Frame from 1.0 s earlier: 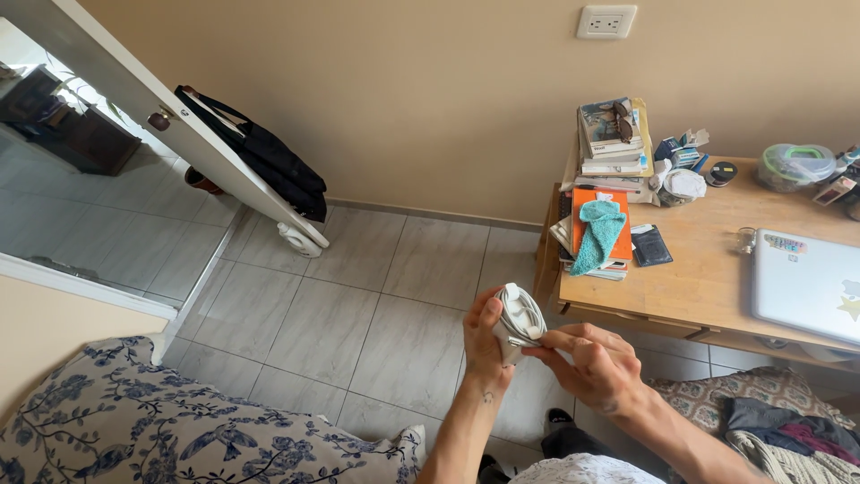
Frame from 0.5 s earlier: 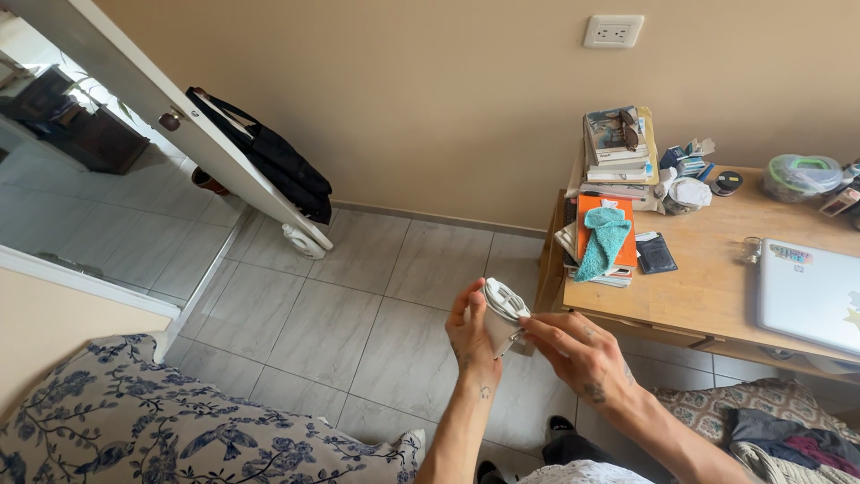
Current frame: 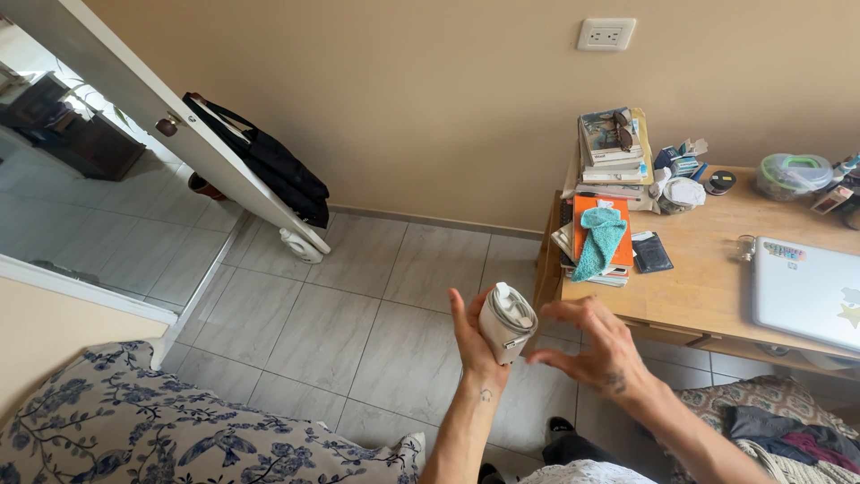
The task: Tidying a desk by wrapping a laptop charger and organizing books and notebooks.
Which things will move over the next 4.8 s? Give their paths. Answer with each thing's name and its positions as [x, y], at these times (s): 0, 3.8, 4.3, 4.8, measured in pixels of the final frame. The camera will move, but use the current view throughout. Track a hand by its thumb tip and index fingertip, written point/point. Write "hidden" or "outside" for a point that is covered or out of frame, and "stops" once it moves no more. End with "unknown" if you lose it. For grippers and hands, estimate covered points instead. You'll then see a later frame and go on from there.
small clear glass bottle: [743, 249] [743, 249] [743, 249] [735, 223]
right hand: [534, 359]/[551, 303] outside [746, 267]/[772, 235] [730, 222]/[741, 213]

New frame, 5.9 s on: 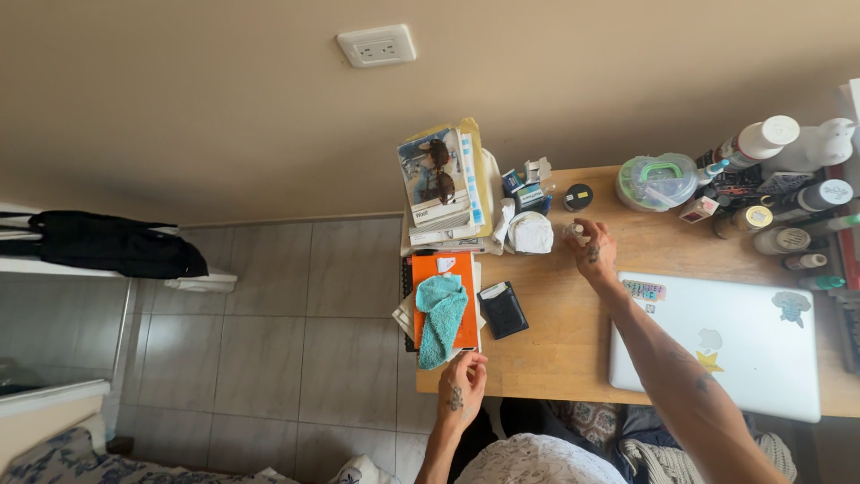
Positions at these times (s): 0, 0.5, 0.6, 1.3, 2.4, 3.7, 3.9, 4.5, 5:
black wallet: [501, 311] [501, 310] [502, 312] [540, 443] [516, 447] hidden hidden hidden hidden
wooden desk drawer: hidden hidden hidden [476, 388] [498, 435] [494, 384] [486, 380] hidden hidden
left hand: [481, 365]/[481, 361] [510, 439]/[512, 428] [501, 432]/[508, 407] [492, 423]/[482, 379] [497, 434]/[499, 423] [488, 403]/[491, 398] [484, 407]/[489, 385] [475, 371]/[476, 365] [521, 349]/[522, 343]
right hand: [564, 235]/[576, 220] [495, 315]/[521, 279] [501, 312]/[516, 278] [563, 419]/[580, 388] [541, 419]/[547, 396] [547, 387]/[557, 387] [546, 364]/[552, 362] [498, 327]/[508, 327] [634, 347]/[640, 350]

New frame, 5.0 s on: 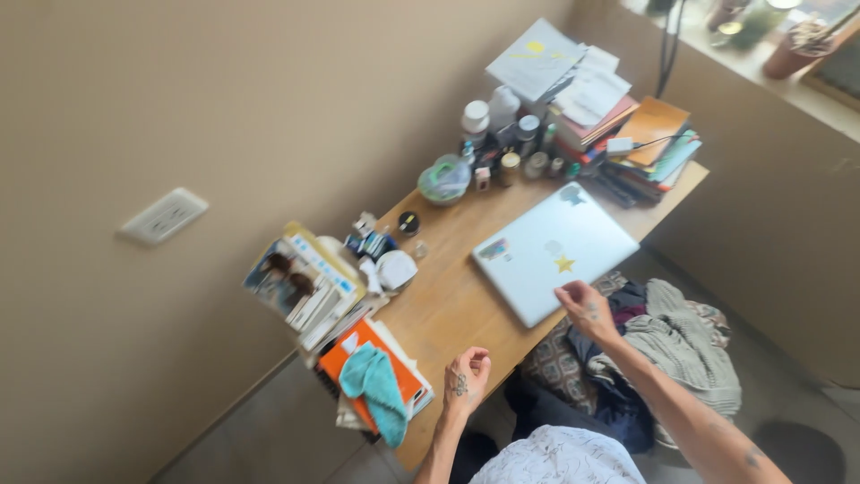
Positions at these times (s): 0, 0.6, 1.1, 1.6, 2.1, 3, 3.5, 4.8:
silver laptop with stickers: [555, 251] [561, 251] [583, 280] [542, 320] [422, 431] outside outside outside
teal cloth: [374, 387] [374, 387] [374, 387] [402, 387] [386, 412] outside outside outside
left hand: [487, 358]/[485, 353] [527, 302]/[505, 301] [497, 303]/[482, 312] [417, 395]/[404, 400] [379, 436]/[378, 403] outside outside outside
right hand: [554, 291]/[560, 290] [605, 216]/[619, 226] [646, 292]/[626, 296] [606, 323]/[581, 316] [485, 389]/[472, 381] outside outside outside

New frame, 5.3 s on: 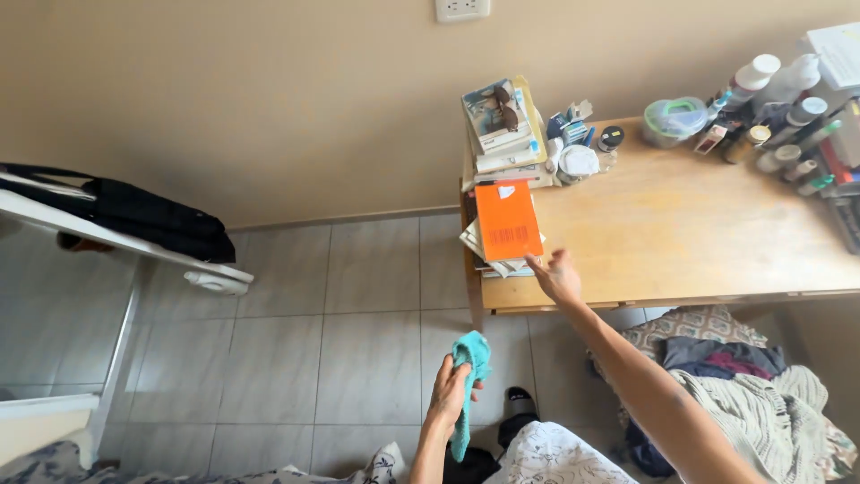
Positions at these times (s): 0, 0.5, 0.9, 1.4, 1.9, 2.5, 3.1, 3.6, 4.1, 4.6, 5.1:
teal cloth: [469, 372] [438, 377] [438, 356] [433, 370] [445, 403] [459, 377] [444, 288] [413, 280] [481, 384] [464, 398] [453, 416]
orange book: [508, 221] [497, 222] [502, 233] [431, 299] [447, 319] [479, 296] [453, 311] [433, 302] [473, 301] [464, 310] [453, 327]
orange pen with black cap: [505, 180] [505, 180] [505, 180] [505, 180] [502, 197] [556, 232] [556, 232] [556, 232] [556, 232] [552, 244] [527, 314]
left hand: [468, 365]/[473, 362] [434, 377]/[437, 366] [435, 353]/[439, 349] [425, 319]/[420, 305] [431, 346]/[432, 340] [450, 321]/[454, 312] [457, 309]/[447, 281] [429, 299]/[411, 279] [467, 337]/[458, 327] [451, 352]/[446, 341] [440, 368]/[437, 358]
right hand: [528, 259]/[553, 257] [508, 242]/[525, 249] [527, 244]/[522, 254] [485, 280]/[487, 273] [514, 213]/[521, 207] [495, 310]/[477, 284] [474, 323]/[453, 283] [456, 278]/[435, 273] [490, 276]/[478, 286] [557, 265]/[570, 259] [541, 330]/[547, 324]

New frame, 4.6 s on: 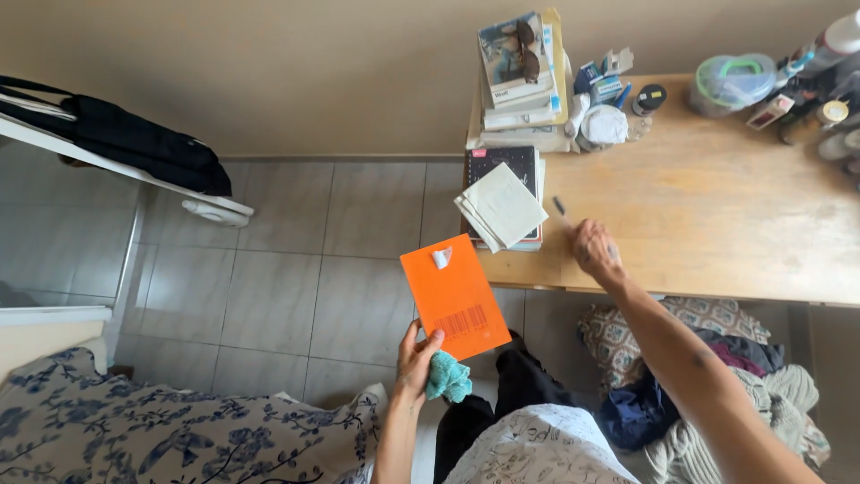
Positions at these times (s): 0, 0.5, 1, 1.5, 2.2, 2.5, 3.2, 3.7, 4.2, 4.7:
wooden desk drawer: [537, 288] [545, 288] [556, 338] [557, 377] [562, 354] [562, 299] hidden hidden hidden hidden
teal cloth: [447, 378] [434, 394] [420, 402] [419, 402] [436, 383] [448, 367] [457, 348] [459, 322] [470, 310] [496, 281]
orange book: [454, 298] [440, 317] [431, 328] [428, 328] [441, 307] [456, 290] [452, 265] [459, 240] [478, 238] [508, 211]
orange pen with black cap: [567, 219] [527, 295] [535, 328] [511, 346] hidden hidden hidden hidden hidden hidden
cream fabric pouch: [501, 207] [501, 207] [501, 207] [501, 207] [501, 207] [501, 207] [495, 200] [509, 189] [524, 213] [551, 210]
left hand: [439, 331]/[437, 317] [426, 346]/[425, 333] [413, 353]/[417, 342] [412, 353]/[416, 340] [427, 335]/[430, 326] [442, 321]/[443, 309] [446, 302]/[445, 293] [444, 278]/[447, 267] [460, 268]/[459, 261] [487, 238]/[475, 233]
right hand: [569, 239]/[585, 234] [540, 308]/[547, 302] [552, 346]/[549, 339] [512, 349]/[518, 354] [521, 348]/[516, 337] [525, 301]/[529, 294] [508, 202]/[523, 206] [529, 194]/[523, 195] [543, 217]/[560, 213] [557, 213]/[561, 220]

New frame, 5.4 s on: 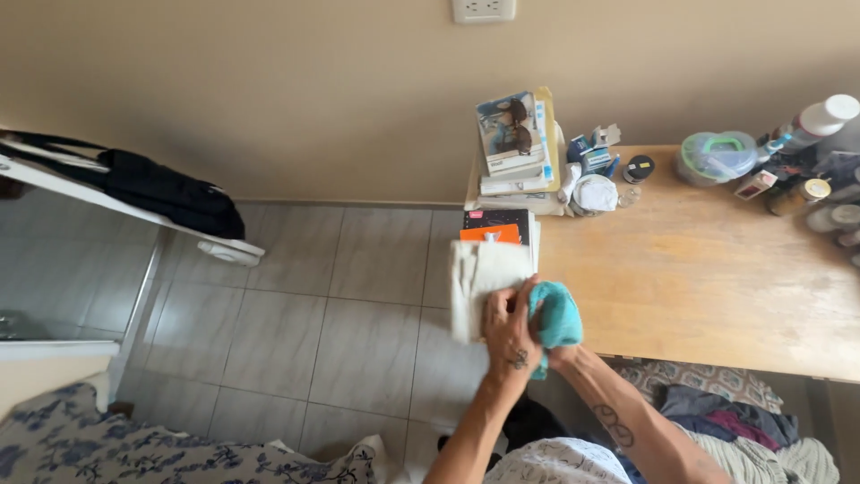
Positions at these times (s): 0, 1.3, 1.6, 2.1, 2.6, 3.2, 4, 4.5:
teal cloth: [554, 317] [611, 273] stops
orange book: [490, 237] [490, 237] [490, 237] [490, 237] [490, 237] [490, 237] [490, 237] [490, 279]
cream fabric pouch: [486, 284] [517, 324] [489, 327] [454, 343] [429, 336] [429, 383] [415, 344] [420, 372]
left hand: [536, 305]/[532, 281] [497, 307]/[491, 295] [459, 316]/[449, 304] [440, 334]/[425, 318] [375, 362]/[379, 359] [431, 367]/[432, 363] [381, 359]/[378, 366] [385, 349]/[382, 356]
right hand: [529, 299]/[528, 307] [540, 292]/[541, 283] [514, 292]/[514, 293] [459, 304]/[448, 318] [495, 309]/[491, 311] [440, 328]/[431, 351] [473, 322]/[490, 336] [498, 295]/[546, 294]

